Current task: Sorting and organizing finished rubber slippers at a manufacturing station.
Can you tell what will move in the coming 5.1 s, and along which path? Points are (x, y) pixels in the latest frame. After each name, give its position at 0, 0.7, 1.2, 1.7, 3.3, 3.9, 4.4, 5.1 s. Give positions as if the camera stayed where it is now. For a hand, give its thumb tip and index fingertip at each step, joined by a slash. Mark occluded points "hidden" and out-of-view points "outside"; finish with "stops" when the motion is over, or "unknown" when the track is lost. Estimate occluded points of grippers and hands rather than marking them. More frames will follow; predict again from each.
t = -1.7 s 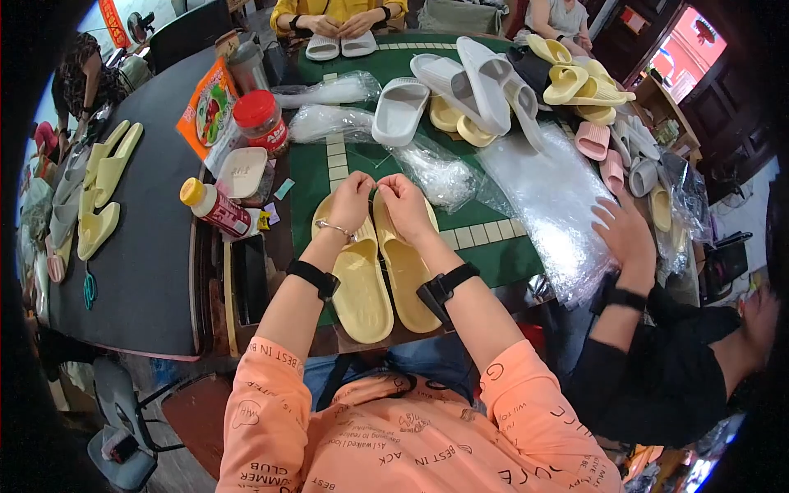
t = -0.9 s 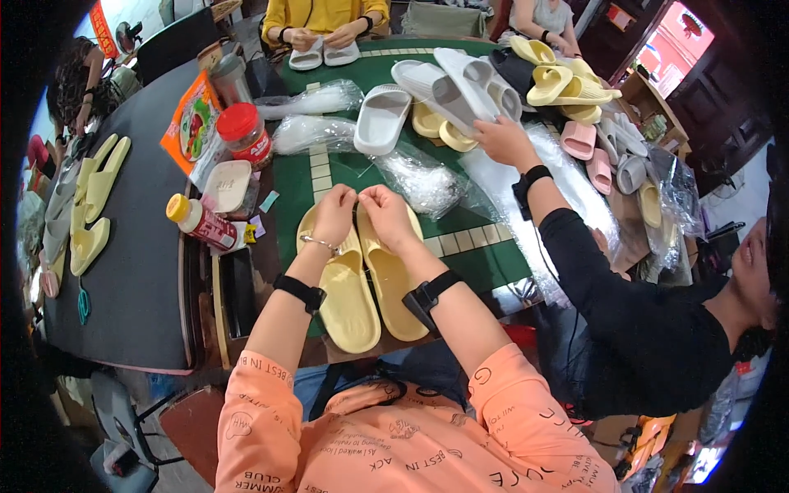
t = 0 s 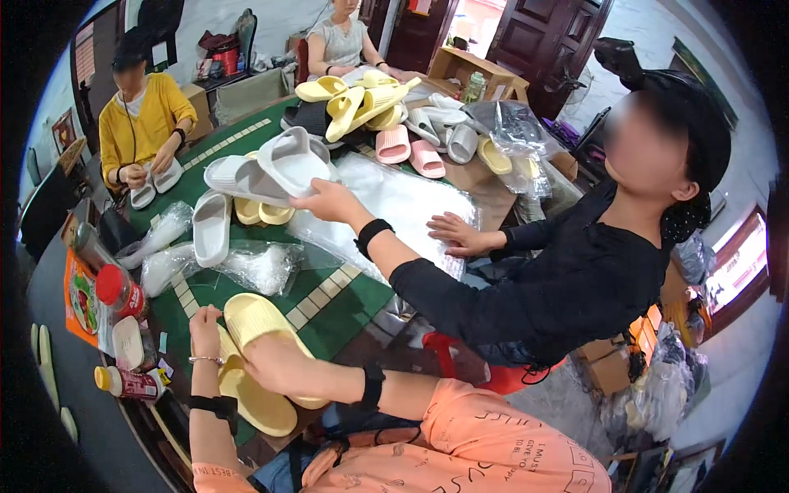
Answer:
tied pair of yellow slippers: (265, 360) (256, 364) (258, 359) (249, 366) (279, 224) stops
yellow ribbed slipper: hidden hidden hidden hidden (64, 286) (172, 326) (158, 333) (203, 355)
yellow ribbed slipper with sticker: hidden hidden hidden hidden (163, 210) (231, 290) (240, 315) (251, 336)
right hand: (251, 369)/(252, 358) (272, 386)/(249, 362) (276, 384)/(256, 360) (264, 395)/(246, 370) (209, 312)/(211, 283) (236, 332)/(256, 280) (257, 306)/(255, 315) (266, 234)/(282, 211)

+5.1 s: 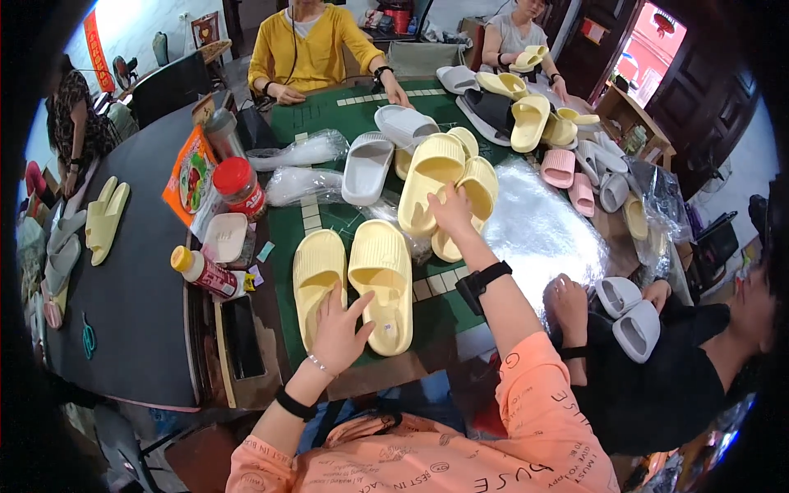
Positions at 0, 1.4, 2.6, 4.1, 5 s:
tied pair of yellow slippers: (448, 194) (461, 164) stops
yellow ribbed slipper: (319, 281) (335, 324) stops
thin clear plastic tie: hidden (436, 241) (508, 330) (320, 310) hidden
left hand: (369, 326)/(369, 295) (372, 322)/(357, 285) (387, 329)/(368, 291) (306, 246)/(305, 246) (327, 250)/(320, 258)
right hand: (428, 197)/(449, 182) (436, 241)/(440, 241) (636, 406)/(621, 404) (350, 336)/(344, 343) (316, 288)/(309, 285)

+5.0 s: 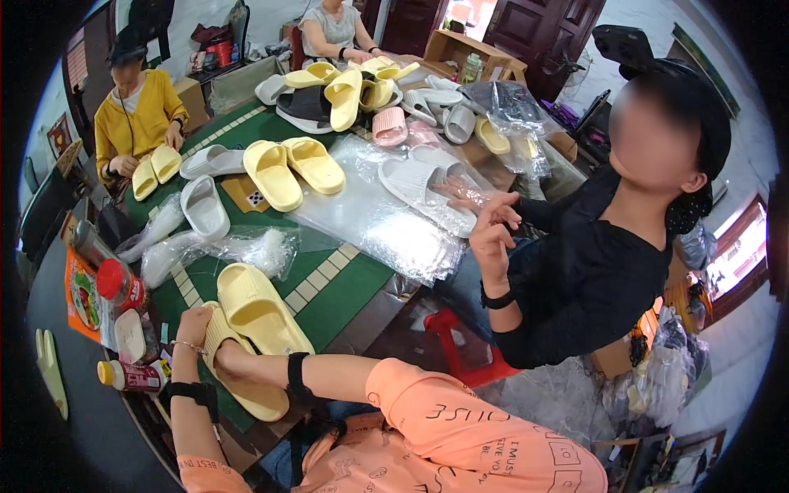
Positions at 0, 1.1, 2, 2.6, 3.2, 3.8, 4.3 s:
thin clear plastic tie: hidden (267, 356) (244, 313) (220, 285) stops
left hand: (210, 309)/(210, 318) (226, 284)/(232, 292) (230, 286)/(239, 291) (211, 290)/(217, 283) (212, 289)/(216, 284) stops
right hand: (215, 347)/(210, 348) (291, 354)/(280, 347) (268, 336)/(260, 332) (227, 281)/(226, 280) (220, 285)/(223, 284) stops

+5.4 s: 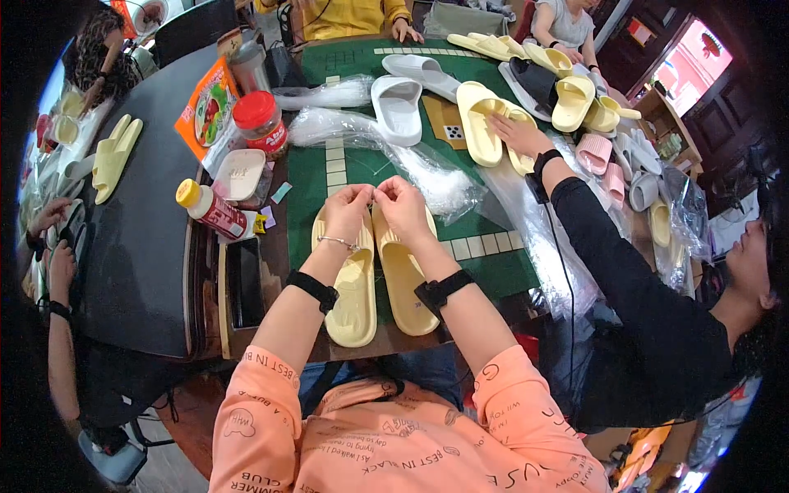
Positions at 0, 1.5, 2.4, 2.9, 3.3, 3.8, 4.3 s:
left hand: (372, 187)/(374, 189) (373, 189)/(375, 192) (370, 187)/(372, 189) (356, 184)/(358, 185) (335, 167)/(340, 160) (349, 469)/(388, 471) outside/(439, 484)

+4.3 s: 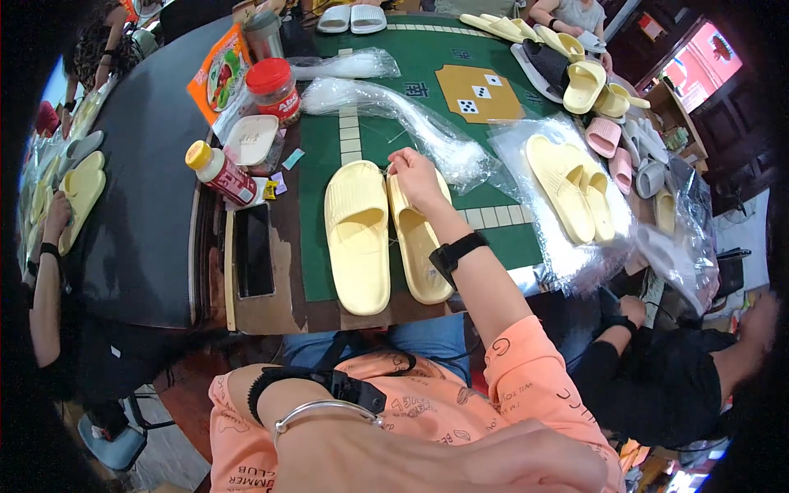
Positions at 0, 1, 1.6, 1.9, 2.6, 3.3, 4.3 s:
thin clear plastic tie: (386, 165) (387, 164) (388, 191) (391, 222) (387, 243) (397, 237) (402, 243)
left hand: (465, 459)/(492, 444) (427, 279)/(435, 275) (396, 252)/(394, 251) (390, 240)/(385, 239) (377, 252)/(372, 251) (378, 248)/(383, 247) (384, 258)/(388, 239)
right hand: (396, 158)/(392, 161) (396, 158)/(393, 162) (390, 155)/(391, 152) (395, 211)/(389, 203) (389, 245)/(391, 244) (417, 234)/(419, 228) (418, 249)/(424, 249)

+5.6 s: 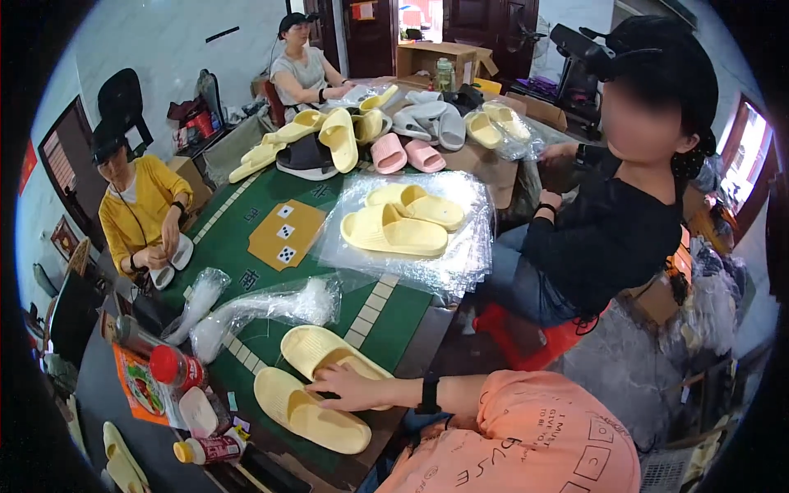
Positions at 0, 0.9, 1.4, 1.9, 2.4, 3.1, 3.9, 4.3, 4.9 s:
yellow ribbed slipper: (309, 410) (284, 305) (344, 221) (323, 245) stops
yellow ribbed slipper with sticker: (335, 362) (293, 234) (387, 205) (365, 222) stops
yellow ribbed slipper: hidden hidden (198, 393) (273, 388) (316, 429) (300, 421) stops
yellow ribbed slipper with sticker: hidden hidden (246, 299) (335, 319) (330, 381) (324, 391) stops
thin clear plastic tie: hidden hidden hidden hidden hidden (352, 285) (427, 334) (413, 319) (358, 374)
right hand: (325, 408)/(309, 390) (299, 265)/(280, 211) (362, 206)/(359, 192) (385, 273)/(370, 267) (308, 319)/(306, 319) (355, 285)/(356, 283) (497, 339)/(497, 335) (424, 322)/(427, 317) (373, 387)/(375, 402)

